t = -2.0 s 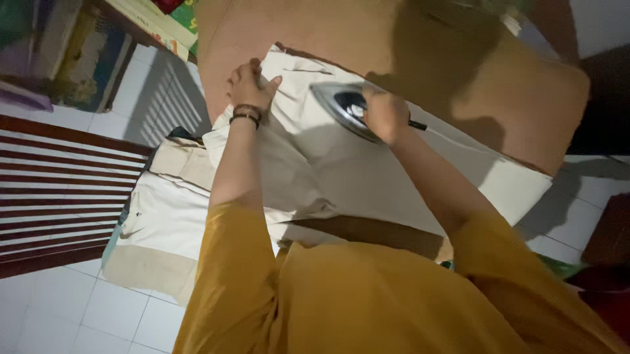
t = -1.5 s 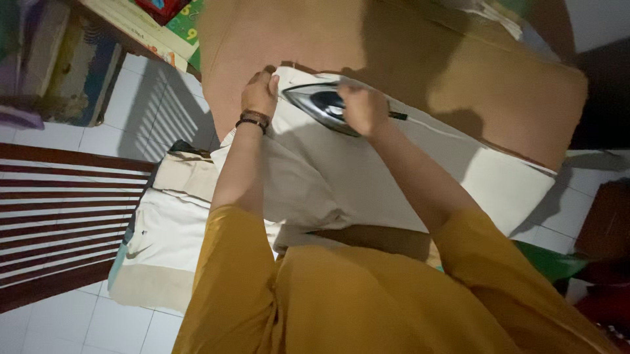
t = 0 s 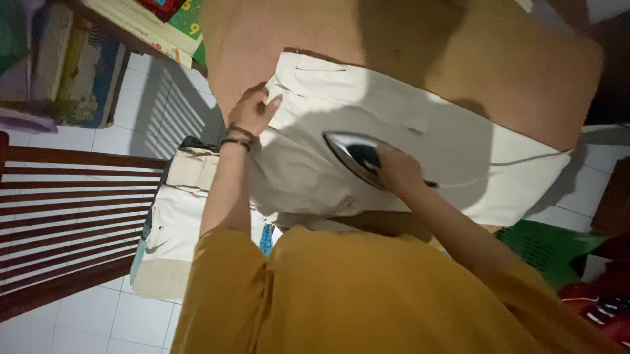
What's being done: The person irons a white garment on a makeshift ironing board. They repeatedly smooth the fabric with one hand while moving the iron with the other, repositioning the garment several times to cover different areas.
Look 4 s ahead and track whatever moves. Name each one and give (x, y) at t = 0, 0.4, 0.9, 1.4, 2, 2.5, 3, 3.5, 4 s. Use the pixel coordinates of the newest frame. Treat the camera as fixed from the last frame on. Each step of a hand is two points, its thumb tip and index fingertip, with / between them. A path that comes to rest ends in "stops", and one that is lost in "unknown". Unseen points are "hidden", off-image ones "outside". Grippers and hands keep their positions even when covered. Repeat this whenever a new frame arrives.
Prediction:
black and silver clothes iron: (366, 160) (319, 132) (340, 152) (381, 201) (344, 159) (319, 136) (324, 134) (376, 171) (325, 98)
left hand: (278, 102)/(266, 104) (271, 106)/(265, 110) (271, 101)/(263, 110) (265, 102)/(262, 111) (263, 106)/(259, 116) (261, 101)/(257, 112) (256, 101)/(254, 110) (273, 95)/(259, 94) (262, 73)/(261, 79)
right hand: (374, 162)/(380, 155) (337, 130)/(338, 125) (355, 154)/(354, 146) (392, 207)/(394, 200) (360, 166)/(361, 156) (329, 138)/(332, 131) (335, 126)/(334, 121) (392, 177)/(394, 165) (340, 95)/(333, 85)

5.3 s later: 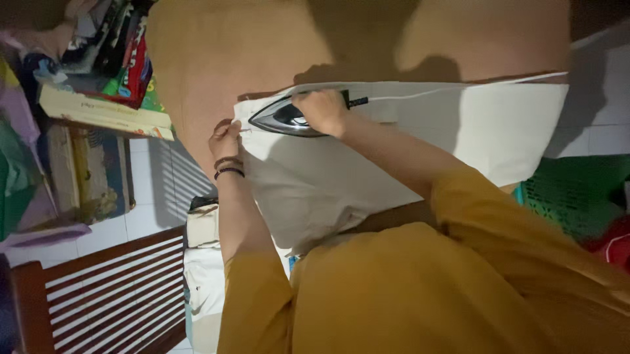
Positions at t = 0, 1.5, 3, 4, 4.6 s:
black and silver clothes iron: (296, 115) (475, 138) (561, 37) stops
white trousers: (369, 152) (356, 142) (286, 134) (292, 57) (311, 64)
left hand: (238, 121)/(235, 121) (226, 138)/(226, 145) (113, 89)/(102, 74) (157, 43)/(138, 21) (199, 117)/(166, 118)
right hand: (306, 99)/(300, 93) (477, 151)/(494, 140) (447, 135)/(449, 136) (351, 145)/(338, 148) (381, 170)/(381, 168)

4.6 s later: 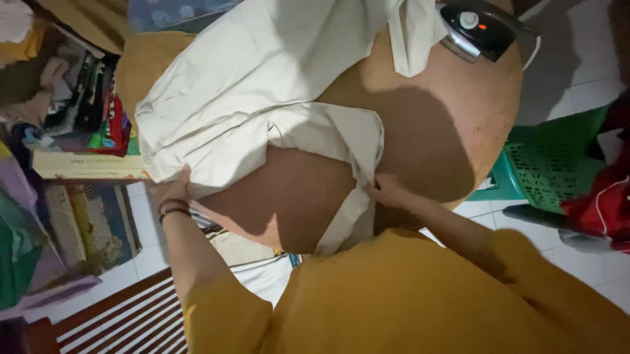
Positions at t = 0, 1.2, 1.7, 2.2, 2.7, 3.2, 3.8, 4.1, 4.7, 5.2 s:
black and silver clothes iron: (475, 30) (475, 30) (475, 30) (475, 30) (475, 30) (475, 30) (475, 30) (475, 30) outside (466, 80)
white trousers: (276, 98) (281, 96) (289, 104) (288, 104) (288, 103) (277, 75) (296, 115) (285, 104) (286, 92) (287, 97)
left hand: (187, 169)/(160, 175) (64, 125)/(73, 111) (105, 176)/(113, 168) (151, 183)/(150, 177) (128, 168)/(134, 160) (92, 163)/(96, 155) (152, 193)/(144, 200) (323, 155)/(319, 144) (405, 50)/(385, 74) outside
right hand: (364, 184)/(367, 182) (518, 91)/(523, 80) (500, 126)/(508, 115) (486, 126)/(491, 128) (506, 106)/(490, 111) unknown

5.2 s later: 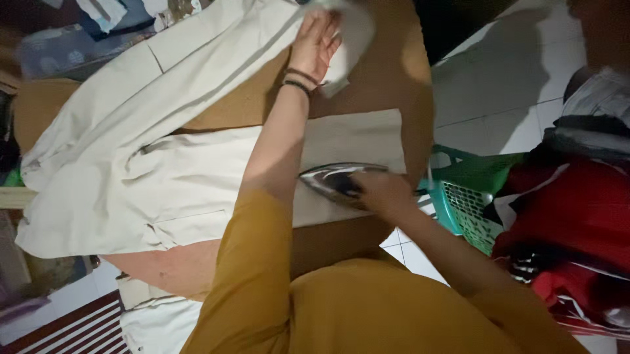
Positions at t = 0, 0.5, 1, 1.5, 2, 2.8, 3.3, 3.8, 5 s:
black and silver clothes iron: (346, 185) (343, 172) (360, 148) (361, 148) (282, 167) (291, 209) (296, 208) (298, 207) (302, 204)
white trousers: (202, 143) (190, 156) (190, 156) (195, 159) (204, 167) (218, 160) (221, 162) (214, 168) (212, 173)
left hand: (325, 31)/(336, 36) (256, 182)/(241, 167) (247, 215)/(209, 221) (222, 216)/(223, 212) (209, 226)/(215, 219) (204, 227)/(206, 227) (200, 231)/(198, 234) (223, 239)/(216, 241) (197, 239)/(191, 238)
right hand: (361, 187)/(360, 178) (362, 167)/(356, 158) (383, 143)/(382, 130) (375, 141)/(380, 130) (303, 148)/(294, 139) (315, 188)/(311, 184) (321, 189)/(319, 184) (322, 187)/(317, 181) (325, 187)/(324, 182)

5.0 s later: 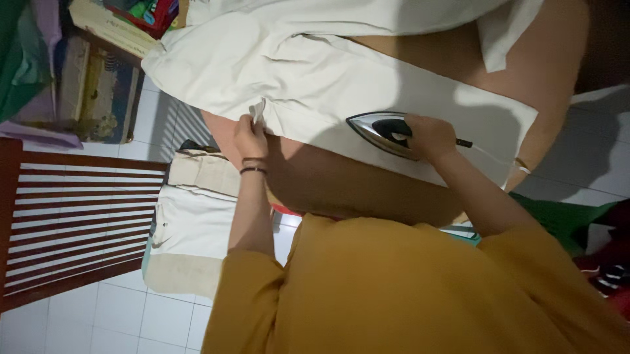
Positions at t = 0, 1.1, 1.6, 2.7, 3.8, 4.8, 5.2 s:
black and silver clothes iron: (393, 134) (396, 125) (396, 124) (421, 132) (344, 134) (358, 93) (341, 82)
white trousers: (310, 69) (312, 71) (312, 69) (327, 79) (337, 83) (333, 49) (334, 62)
left hand: (258, 123)/(254, 119) (260, 132)/(248, 120) (271, 129)/(269, 131) (281, 115)/(273, 112) (202, 118)/(195, 107) (288, 5)/outside (259, 67)/(243, 44)
right hand: (411, 134)/(412, 128) (409, 127)/(414, 120) (411, 127)/(416, 118) (316, 158)/(313, 137) (344, 135)/(351, 130) (362, 100)/(361, 84) (344, 69)/(343, 71)

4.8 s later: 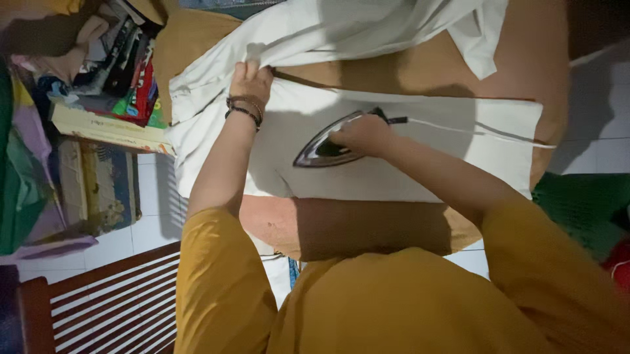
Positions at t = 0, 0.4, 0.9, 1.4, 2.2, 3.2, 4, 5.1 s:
black and silver clothes iron: (340, 143) (322, 136) (310, 148) (348, 134) (413, 186) (341, 190) (318, 201) (323, 190)
white trousers: (310, 108) (313, 120) (308, 121) (301, 122) (289, 117) (308, 130) (322, 134) (325, 131)
left hand: (262, 84)/(269, 69) (246, 142)/(227, 127) (256, 189)/(249, 189) (255, 189)/(250, 194) (257, 186)/(252, 189) (248, 192)/(244, 189) (230, 189)/(230, 195) (227, 192)/(229, 198)
right hand: (346, 147)/(341, 134) (323, 124)/(323, 125) (318, 138)/(309, 137) (352, 135)/(353, 128) (428, 185)/(423, 176) (348, 183)/(340, 177) (322, 194)/(321, 189) (320, 173)/(325, 171)

